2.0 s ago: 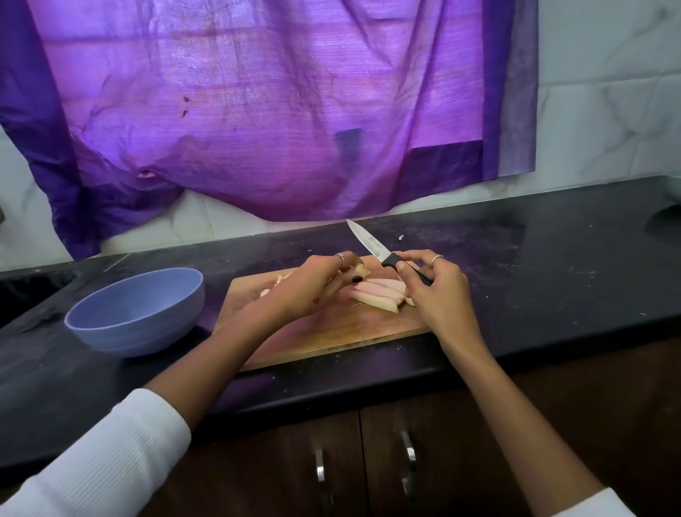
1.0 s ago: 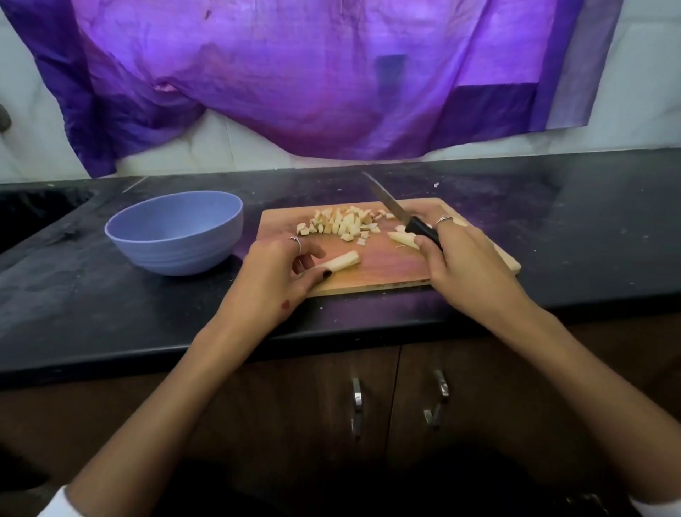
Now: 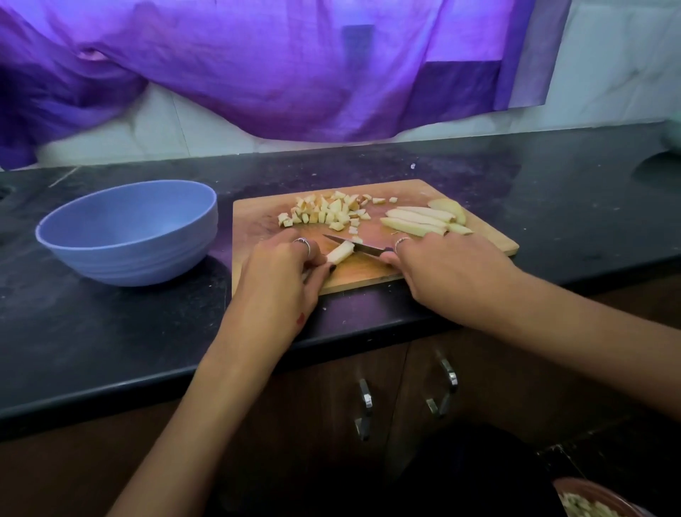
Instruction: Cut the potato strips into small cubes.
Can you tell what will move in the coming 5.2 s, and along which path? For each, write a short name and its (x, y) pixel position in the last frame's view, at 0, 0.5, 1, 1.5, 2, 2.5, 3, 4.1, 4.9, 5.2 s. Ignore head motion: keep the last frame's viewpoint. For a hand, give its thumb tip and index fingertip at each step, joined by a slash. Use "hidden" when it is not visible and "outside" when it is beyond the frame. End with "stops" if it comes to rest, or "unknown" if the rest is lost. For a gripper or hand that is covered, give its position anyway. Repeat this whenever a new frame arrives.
left hand: (328, 257)/(325, 253) (331, 255)/(325, 253) (331, 255)/(325, 252) (331, 254)/(325, 250) (329, 254)/(322, 250) (331, 250)/(320, 251) (321, 259)/(315, 248) (318, 260)/(316, 256) stops
right hand: (381, 242)/(399, 258) (386, 236)/(412, 270) (379, 248)/(405, 266) (379, 244)/(406, 273) (368, 252)/(400, 273) (374, 246)/(403, 275) (376, 247)/(399, 277) (372, 243)/(387, 269) (386, 232)/(404, 259) (380, 244)/(406, 284)

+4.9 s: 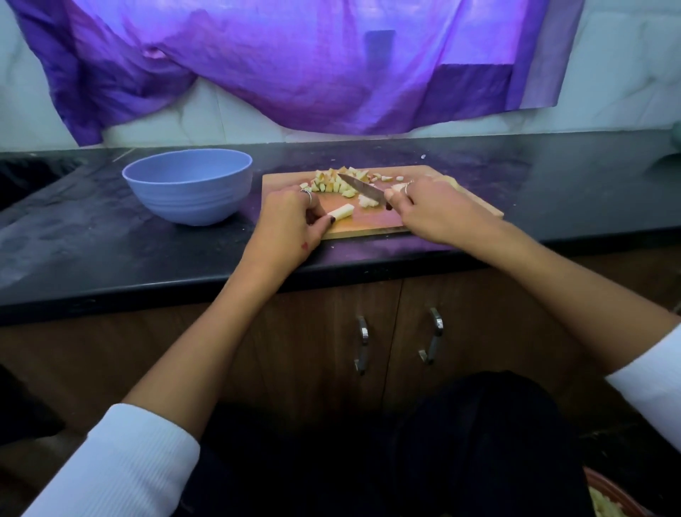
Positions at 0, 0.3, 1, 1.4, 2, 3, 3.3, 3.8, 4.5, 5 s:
black-handled paring knife: (382, 197) (376, 211) (366, 207) (373, 206) (365, 203) (352, 201) (378, 211) (372, 208) (369, 196) (343, 205)
right hand: (386, 189)/(401, 217) (380, 198)/(399, 229) (367, 198)/(385, 219) (374, 196)/(402, 214) (363, 194)/(384, 218) (349, 193)/(376, 215) (375, 205)/(402, 224) (373, 199)/(396, 228) (368, 189)/(392, 217) (340, 196)/(360, 216)

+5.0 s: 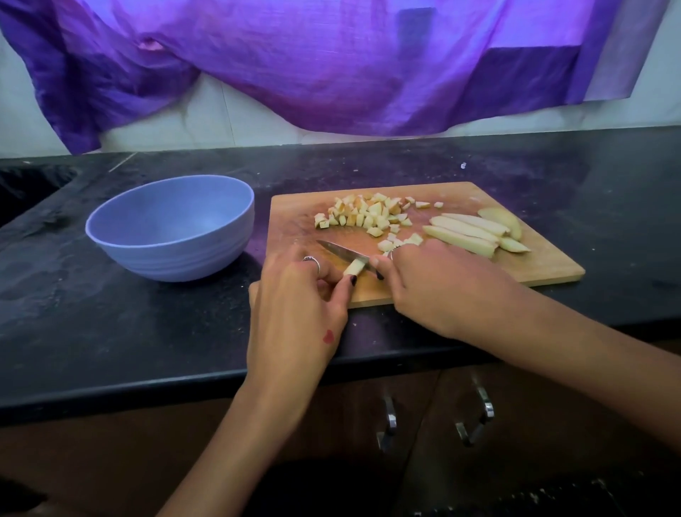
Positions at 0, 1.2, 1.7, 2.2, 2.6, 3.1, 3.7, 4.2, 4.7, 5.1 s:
black-handled paring knife: (369, 263) (393, 276) (391, 275) (382, 277) (375, 271) (373, 278) (402, 265) (422, 277) (462, 241) (402, 218)
small batch of potato cubes: (399, 243) (399, 243) (399, 243) (399, 243) (399, 243) (399, 243) (399, 243) (390, 260) (398, 241) (383, 216)
left hand: (353, 269)/(345, 282) (358, 265)/(347, 282) (355, 265)/(345, 283) (349, 270)/(351, 274) (350, 268)/(350, 274) (346, 270)/(348, 271) (347, 269)/(347, 271) (317, 262)/(327, 244) (317, 263)/(324, 247) (318, 266)/(324, 256)
right hand: (366, 253)/(392, 277) (394, 265)/(425, 304) (393, 259)/(419, 288) (380, 263)/(401, 301) (375, 259)/(394, 282) (368, 267)/(394, 306) (399, 253)/(427, 283) (431, 269)/(423, 272) (480, 233)/(467, 233) (406, 208)/(398, 201)

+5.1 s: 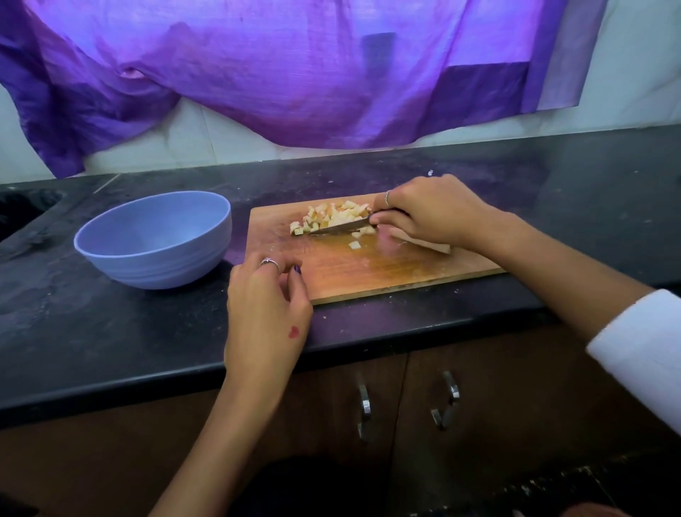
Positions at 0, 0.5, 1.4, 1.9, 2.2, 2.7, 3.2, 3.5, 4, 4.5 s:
black-handled paring knife: (368, 222) (399, 219) (436, 183) (457, 175) (450, 178) (434, 193) (395, 250) (387, 262) (387, 262) (373, 258)
potato strip with skin: (420, 241) (420, 241) (458, 246) (420, 257) (396, 264) (355, 277) (334, 274) (326, 275) (332, 267) (329, 263)
left hand: (291, 266)/(296, 258) (296, 264)/(297, 261) (455, 254)/(444, 228) (454, 230)/(436, 229) (429, 241)/(421, 237) (336, 265)/(332, 245) (325, 275)/(316, 277) (328, 274)/(325, 259) stops
right hand: (369, 212)/(364, 206) (400, 209)/(396, 208) (449, 185)/(441, 180) (474, 178)/(461, 180) (468, 181)/(454, 183) (436, 200)/(434, 185) (399, 261)/(385, 239) (390, 274)/(395, 275) (392, 272)/(367, 252) (379, 263)/(361, 251)

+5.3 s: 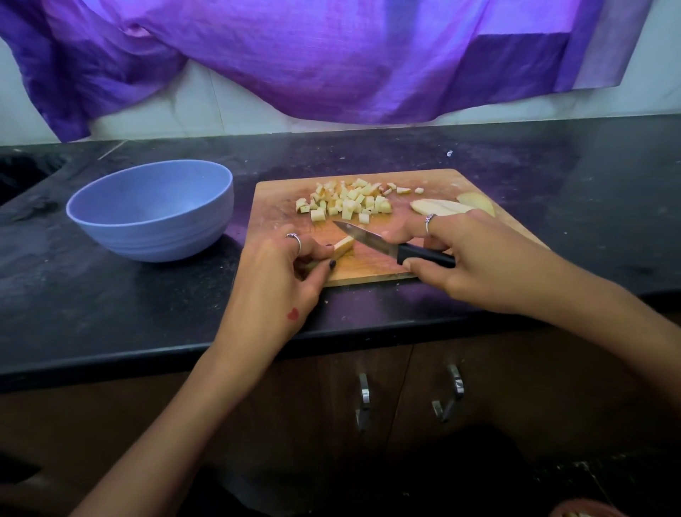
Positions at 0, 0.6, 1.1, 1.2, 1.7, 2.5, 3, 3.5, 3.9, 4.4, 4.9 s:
black-handled paring knife: (398, 252) (393, 254) (386, 253) (379, 249) (379, 252) (388, 247) (369, 259) (384, 257) (382, 259) (372, 260) (371, 261)
potato strip with skin: (339, 247) (340, 248) (338, 249) (337, 249) (337, 247) (337, 248) (332, 251) (321, 260) stops
left hand: (332, 257)/(334, 243) (332, 257)/(336, 244) (330, 259)/(336, 245) (331, 259)/(337, 245) (332, 260)/(340, 247) (333, 259)/(339, 245) (332, 260)/(338, 246) (324, 261)/(315, 245) (324, 259)/(319, 250) (322, 259)/(320, 255) (322, 258)/(318, 256)
right hand: (400, 261)/(378, 239) (395, 261)/(375, 249) (380, 265)/(378, 268) (377, 258)/(359, 246) (376, 261)/(369, 255) (385, 260)/(365, 243) (368, 265)/(344, 243) (382, 263)/(365, 244) (377, 265)/(383, 274) (381, 269)/(366, 258) (368, 265)/(356, 250)

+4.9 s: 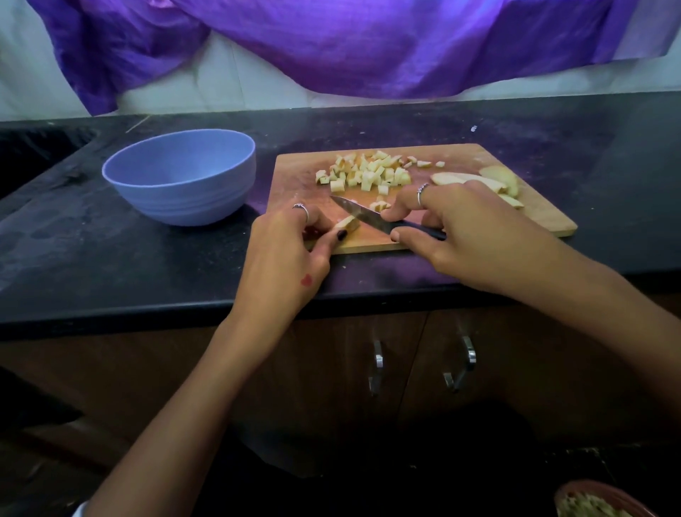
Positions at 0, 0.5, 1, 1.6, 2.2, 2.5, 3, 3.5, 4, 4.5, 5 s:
black-handled paring knife: (390, 227) (387, 232) (379, 226) (378, 237) (373, 230) (365, 227) (379, 234) (379, 232) (362, 238) (369, 235) (352, 239)
right hand: (387, 231)/(375, 216) (384, 238)/(370, 222) (375, 229)/(364, 218) (374, 249)/(357, 226) (369, 236)/(358, 215) (363, 233)/(354, 220) (376, 236)/(365, 221) (374, 236)/(364, 222) (364, 248)/(353, 229) (363, 244)/(356, 230) (346, 250)/(336, 232)

